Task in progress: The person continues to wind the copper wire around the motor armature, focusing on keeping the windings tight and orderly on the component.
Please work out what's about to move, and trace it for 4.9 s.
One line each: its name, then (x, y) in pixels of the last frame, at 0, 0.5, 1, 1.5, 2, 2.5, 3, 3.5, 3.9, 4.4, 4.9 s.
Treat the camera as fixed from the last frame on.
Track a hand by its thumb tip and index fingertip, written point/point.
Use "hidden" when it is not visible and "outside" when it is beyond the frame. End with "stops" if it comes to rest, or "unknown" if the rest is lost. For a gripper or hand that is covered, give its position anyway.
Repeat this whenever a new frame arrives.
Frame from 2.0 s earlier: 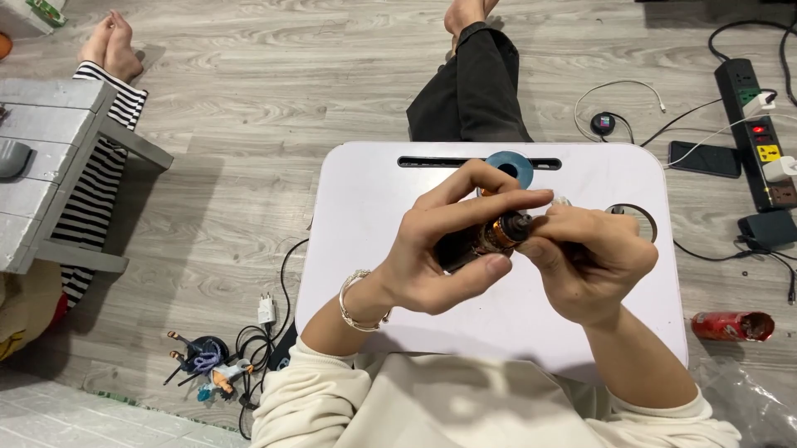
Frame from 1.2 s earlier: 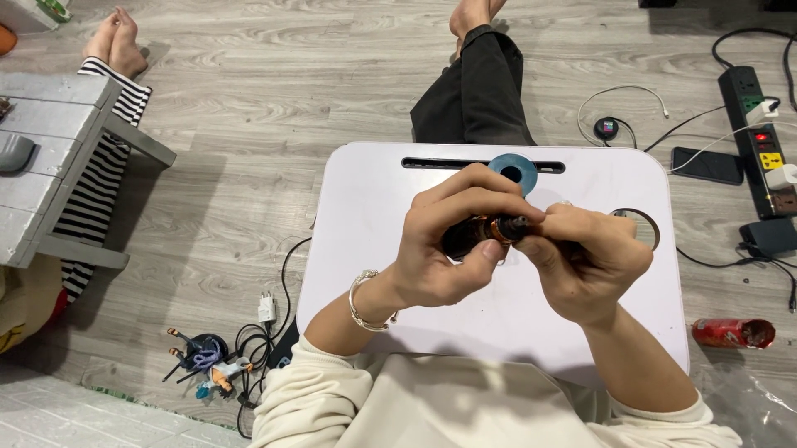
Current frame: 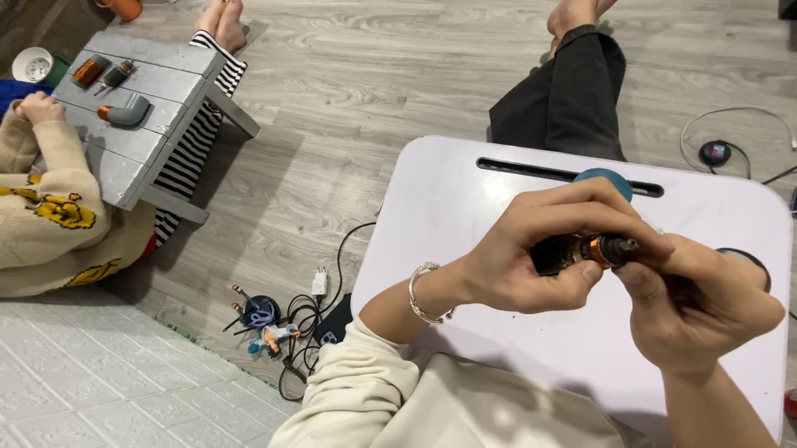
motor armature with copper windings: (583, 251) (599, 240) (599, 243) (592, 247) (598, 248) (575, 253) (577, 252) (576, 253) (585, 252) stops
left hand: (594, 265)/(653, 240) (609, 253)/(658, 200) (606, 256)/(656, 203) (597, 254)/(660, 216) (607, 264)/(658, 209) (596, 267)/(632, 248) (601, 269)/(642, 242) (594, 270)/(621, 244) (601, 274)/(664, 226) (600, 261)/(651, 221) (596, 266)/(634, 242)
right hand: (634, 260)/(643, 239) (639, 249)/(641, 255) (636, 258)/(640, 254) (638, 269)/(629, 254) (640, 262)/(639, 256) (614, 273)/(617, 253) (619, 271)/(623, 258) (612, 268)/(615, 251) (627, 267)/(628, 262) (620, 268)/(619, 257) (612, 266)/(628, 263)

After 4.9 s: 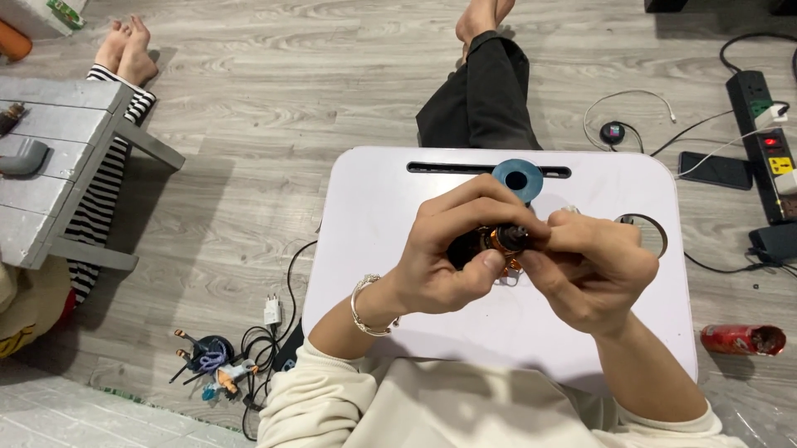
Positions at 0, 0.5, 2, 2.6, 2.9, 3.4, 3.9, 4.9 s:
motor armature with copper windings: (491, 241) (508, 227) (503, 230) (493, 235) (488, 240) (495, 241) (491, 240) (505, 231)
left hand: (501, 255)/(535, 227) (506, 230)/(543, 186) (519, 245)/(542, 193) (503, 245)/(540, 211) (506, 249)/(534, 224) (503, 259)/(552, 216) (501, 256)/(546, 223) (509, 236)/(541, 201)
right hand: (528, 251)/(540, 247) (540, 231)/(541, 231) (536, 231)/(541, 240) (528, 240)/(529, 238) (522, 250)/(533, 252) (531, 247)/(533, 243) (529, 247)/(533, 251) (542, 232)/(544, 237)

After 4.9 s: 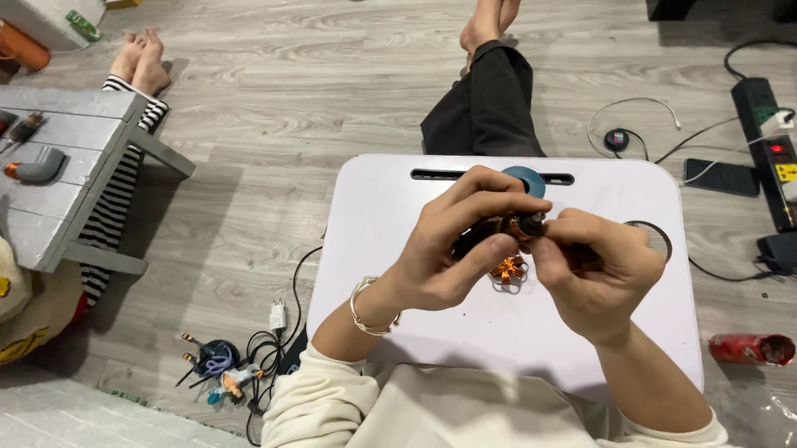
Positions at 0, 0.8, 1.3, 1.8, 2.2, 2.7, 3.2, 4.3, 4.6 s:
motor armature with copper windings: (503, 230) (496, 237) (489, 241) (496, 255) (501, 240) (486, 244) (485, 243) (482, 238) (489, 239)
left hand: (506, 236)/(538, 202) (503, 251)/(533, 210) (498, 255)/(528, 229) (506, 270)/(549, 225) (492, 232)/(541, 205) (492, 256)/(536, 230) (502, 255)/(542, 229) (500, 248)/(522, 232) (505, 256)/(545, 214)
right hand: (541, 233)/(543, 238) (534, 238)/(537, 241) (523, 246)/(533, 247) (535, 248)/(534, 240) (534, 239)/(536, 240) (524, 250)/(528, 246) (526, 248)/(529, 248) (520, 247)/(523, 250) (528, 246)/(529, 250)

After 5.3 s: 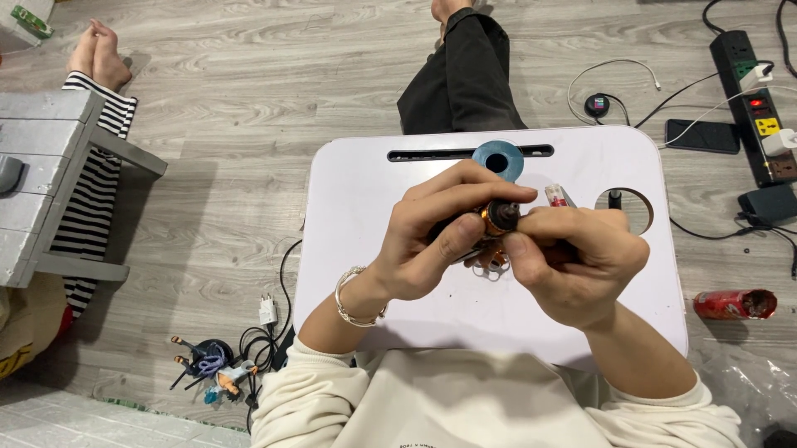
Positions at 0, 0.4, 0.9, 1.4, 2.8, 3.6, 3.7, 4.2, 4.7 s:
motor armature with copper windings: (481, 223) (467, 232) (460, 238) (460, 237) (479, 209) (481, 211) (483, 208) (477, 210) (472, 215)
left hand: (473, 218)/(520, 191) (481, 244)/(523, 209) (485, 251)/(516, 225) (479, 254)/(519, 220) (471, 208)/(509, 175) (495, 222)/(517, 168) (494, 219)/(513, 159) (489, 207)/(521, 155) (487, 223)/(518, 192)
right hand: (514, 234)/(518, 235) (512, 230)/(515, 235) (501, 241)/(510, 249) (503, 238)/(510, 244) (509, 210)/(509, 224) (506, 213)/(511, 228) (514, 210)/(518, 225) (504, 208)/(513, 224) (504, 216)/(506, 228)

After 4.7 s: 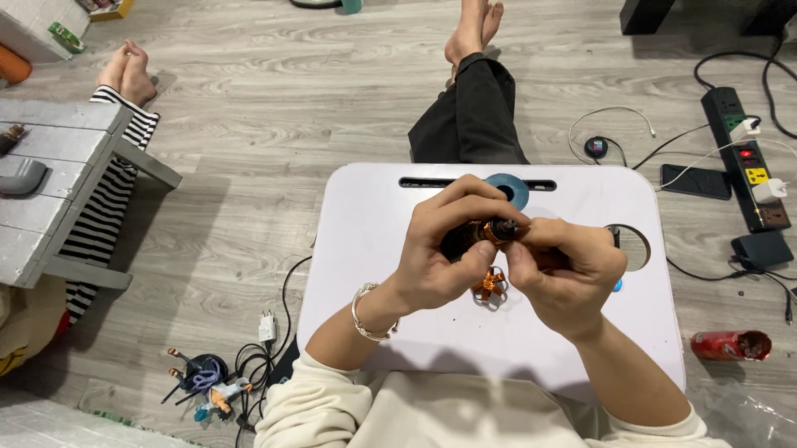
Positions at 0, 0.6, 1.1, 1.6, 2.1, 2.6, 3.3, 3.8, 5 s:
motor armature with copper windings: (481, 234) (476, 240) (489, 236) (497, 225) (486, 240) (483, 245) (491, 243) (478, 248) (488, 245)
left hand: (494, 242)/(523, 215) (488, 250)/(519, 226) (493, 246)/(519, 201) (495, 230)/(528, 190) (492, 245)/(523, 214) (495, 262)/(531, 227) (494, 254)/(526, 216) (493, 261)/(515, 237) (495, 257)/(525, 221)
right hand: (508, 239)/(510, 249) (501, 248)/(508, 261) (512, 241)/(516, 253) (521, 227)/(524, 245) (506, 245)/(513, 259) (507, 251)/(511, 260) (517, 248)/(520, 253) (512, 255)/(523, 268) (518, 245)/(523, 250)

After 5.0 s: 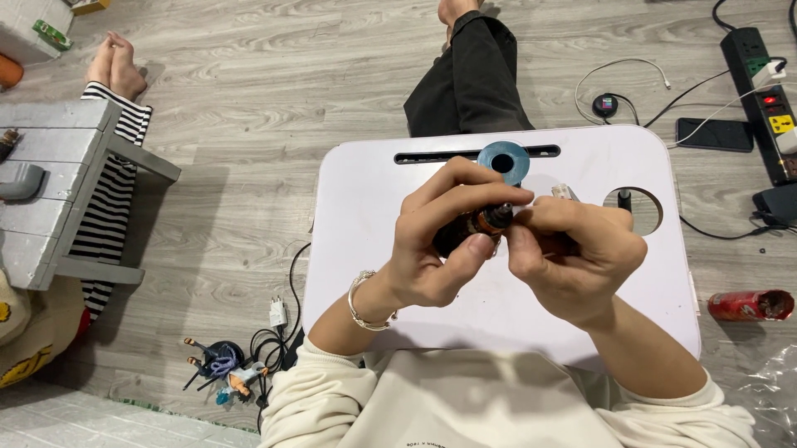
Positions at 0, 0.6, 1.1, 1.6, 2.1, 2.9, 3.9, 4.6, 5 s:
motor armature with copper windings: (477, 223) (492, 215) (476, 218) (470, 222) (485, 212) (466, 223) (478, 212) (478, 219) (489, 206)
left hand: (485, 236)/(518, 193) (490, 229)/(513, 173) (479, 231)/(517, 191) (483, 232)/(514, 205) (485, 223)/(509, 181) (474, 233)/(507, 210) (483, 228)/(516, 163) (483, 231)/(520, 171) (493, 219)/(508, 175)
right hand: (515, 219)/(519, 224) (524, 215)/(529, 227) (512, 213)/(517, 226) (512, 217)/(515, 216) (522, 214)/(527, 229) (500, 222)/(497, 226) (518, 212)/(524, 231) (517, 215)/(522, 229) (529, 206)/(531, 220)

